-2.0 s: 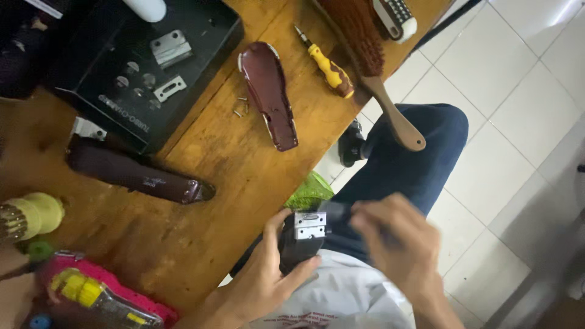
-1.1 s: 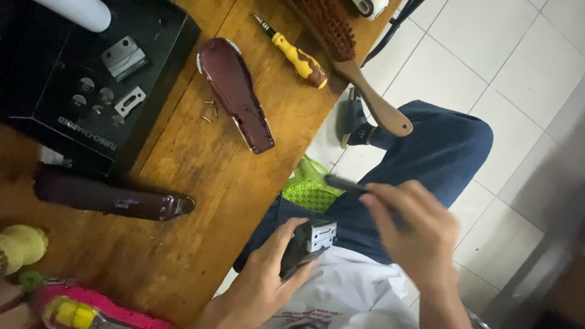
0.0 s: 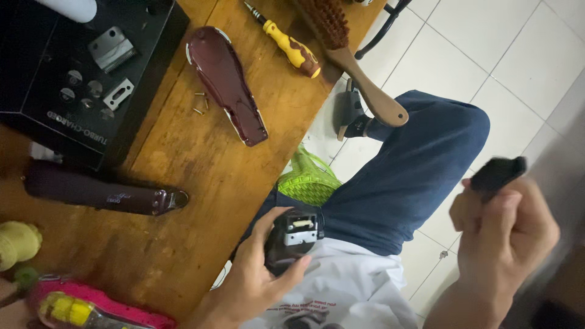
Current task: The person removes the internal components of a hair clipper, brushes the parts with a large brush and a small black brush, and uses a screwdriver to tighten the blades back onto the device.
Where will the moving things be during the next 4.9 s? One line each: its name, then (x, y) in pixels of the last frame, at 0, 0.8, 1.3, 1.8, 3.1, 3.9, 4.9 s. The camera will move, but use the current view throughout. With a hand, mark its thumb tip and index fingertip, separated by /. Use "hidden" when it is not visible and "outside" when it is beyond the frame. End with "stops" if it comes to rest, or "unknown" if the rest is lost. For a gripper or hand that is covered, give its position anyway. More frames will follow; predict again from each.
black hair clipper: (292, 239) (297, 249) (295, 252) (307, 260) (277, 305) (199, 314) outside
small black brush: (495, 178) (447, 161) (470, 149) (489, 173) (371, 167) (286, 164) (279, 205)
left hand: (306, 263)/(285, 210) (316, 272)/(295, 217) (325, 266)/(293, 222) (335, 268)/(302, 232) (320, 301)/(269, 275) (248, 321)/(181, 285) outside
right hand: (512, 189)/(480, 200) (473, 172)/(450, 185) (472, 164)/(444, 167) (485, 185)/(466, 182) (359, 174)/(361, 177) (285, 172)/(292, 167) (284, 213)/(287, 204)

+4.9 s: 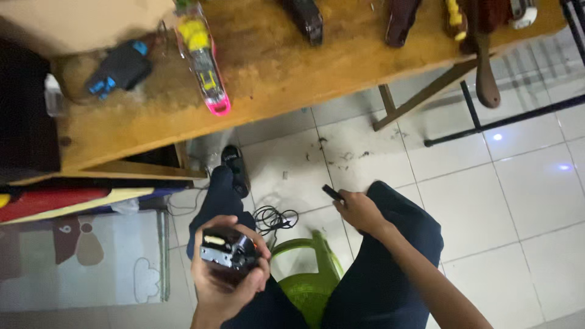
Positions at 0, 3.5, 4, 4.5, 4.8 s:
black hair clipper: (229, 253) hidden (293, 151) (297, 127) (307, 122)
small black brush: (335, 195) hidden (321, 177) (346, 174) (345, 167)
right hand: (335, 202)/(340, 200) (301, 164)/(302, 162) (331, 173)/(325, 168) (367, 177)/(358, 170) (370, 181)/(361, 169)

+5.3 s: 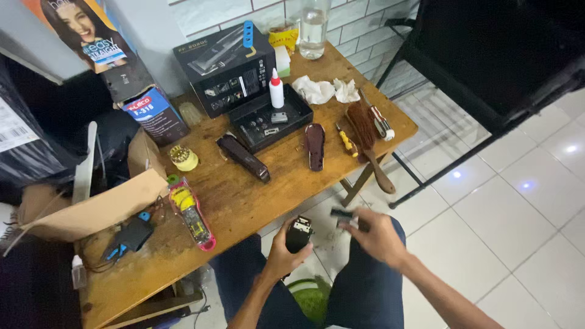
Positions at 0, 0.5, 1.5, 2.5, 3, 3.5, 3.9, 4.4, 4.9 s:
black hair clipper: (298, 234) (298, 220) (290, 156) (320, 192) (319, 199) (317, 194) (317, 194) (313, 195) (313, 193)
small black brush: (348, 217) (315, 88) (292, 79) (366, 178) (350, 193) (358, 197) (341, 189) (391, 171) (339, 90)
left hand: (311, 246)/(303, 220) (313, 232)/(305, 204) (307, 163)/(293, 140) (332, 205)/(323, 177) (331, 216)/(324, 184) (327, 208)/(318, 179) (327, 210)/(319, 178) (322, 209)/(316, 180) (323, 207)/(317, 182)
right hand: (344, 229)/(348, 221) (307, 103)/(320, 105) (291, 89)/(295, 81) (372, 177)/(375, 177) (345, 187)/(353, 192) (371, 184)/(375, 186) (343, 188)/(345, 187) (381, 159)/(382, 159) (345, 96)/(348, 95)

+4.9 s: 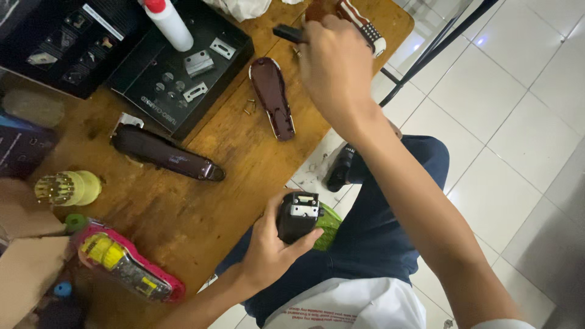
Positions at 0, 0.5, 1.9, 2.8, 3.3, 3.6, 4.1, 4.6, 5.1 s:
black hair clipper: (298, 217) (296, 218) (296, 236) (303, 228) (304, 229) (315, 221) (328, 227) (334, 193) (335, 218)
small black brush: (292, 35) (281, 53) stops
large wooden brush: (316, 13) (316, 13) (345, 223) (388, 207) (382, 224) (409, 191) (375, 221) (353, 226) (364, 220)
left hand: (318, 233)/(299, 196) (317, 235)/(297, 194) (320, 242)/(301, 206) (322, 245)/(304, 202) (325, 239)/(303, 197) (335, 235)/(309, 200) (347, 227)/(323, 195) (344, 220)/(318, 179) (345, 226)/(324, 179)
right hand: (305, 46)/(310, 42) (353, 73)/(363, 70) (381, 227)/(380, 209) (424, 219)/(416, 196) (412, 236)/(409, 215) (436, 205)/(438, 181) (408, 232)/(404, 210) (368, 250)/(374, 222) (376, 250)/(385, 223)

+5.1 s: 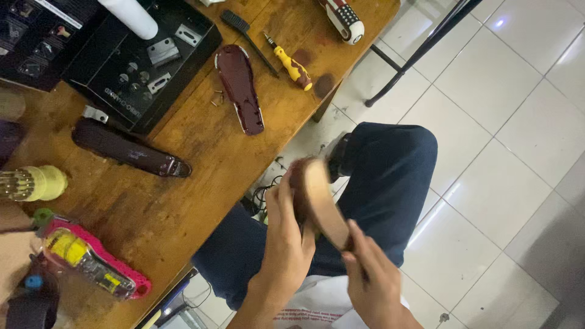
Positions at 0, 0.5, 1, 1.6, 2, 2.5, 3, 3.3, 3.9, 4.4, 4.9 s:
black hair clipper: (300, 212) (289, 213) (278, 210) (290, 223) (297, 221) (288, 229) (275, 224) (311, 232) (276, 224) (294, 234) (292, 236)
large wooden brush: (329, 215) (323, 206) (316, 207) (318, 208) (346, 201) (345, 209) (342, 203) (299, 206) (424, 167) (298, 213) (300, 216)
left hand: (312, 220)/(289, 171) (294, 230)/(286, 186) (280, 224)/(270, 182) (302, 231)/(283, 185) (290, 236)/(290, 194) (280, 234)/(286, 200) (265, 227)/(269, 191) (309, 239)/(307, 215) (265, 233)/(273, 196) (301, 234)/(302, 219) (292, 238)/(296, 218)
right hand: (343, 246)/(353, 218) (341, 244)/(349, 215) (335, 244)/(343, 215) (344, 237)/(351, 205) (391, 215)/(374, 183) (389, 221)/(372, 187) (390, 218)/(371, 186) (352, 220)/(335, 187) (436, 194)/(441, 159) (332, 234)/(322, 187) (334, 239)/(323, 193)

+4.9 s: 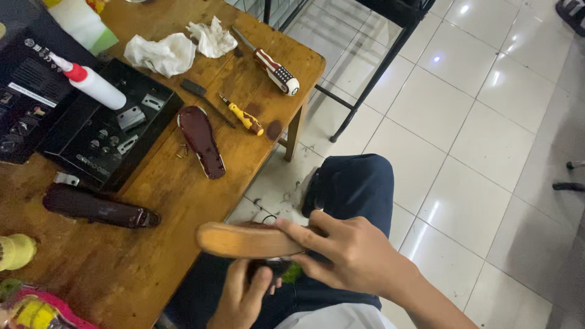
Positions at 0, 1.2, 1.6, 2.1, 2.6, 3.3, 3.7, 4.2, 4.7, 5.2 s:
black hair clipper: (270, 268) (242, 270) (267, 266) (266, 265) (242, 248) (234, 242) (240, 235) (255, 221) (239, 207) (250, 201)
large wooden brush: (265, 243) (279, 239) (265, 237) (287, 204) (301, 236) (311, 225) (332, 204) (297, 234) (273, 220) (271, 232)
left hand: (268, 269)/(273, 251) (225, 254)/(245, 232) (263, 258)/(274, 247) (247, 257)/(266, 229) (207, 238)/(247, 208) (198, 238)/(245, 219) (202, 233)/(247, 201) (235, 226)/(245, 194) (227, 214)/(233, 199) (227, 217)/(242, 205)
right hand: (300, 261)/(281, 219) (308, 260)/(289, 217) (300, 259)/(283, 217) (310, 234)/(304, 191) (311, 258)/(319, 230) (321, 255)/(330, 224) (336, 235)/(346, 206) (311, 264)/(315, 229) (293, 253)/(296, 216) (292, 262)/(293, 226)

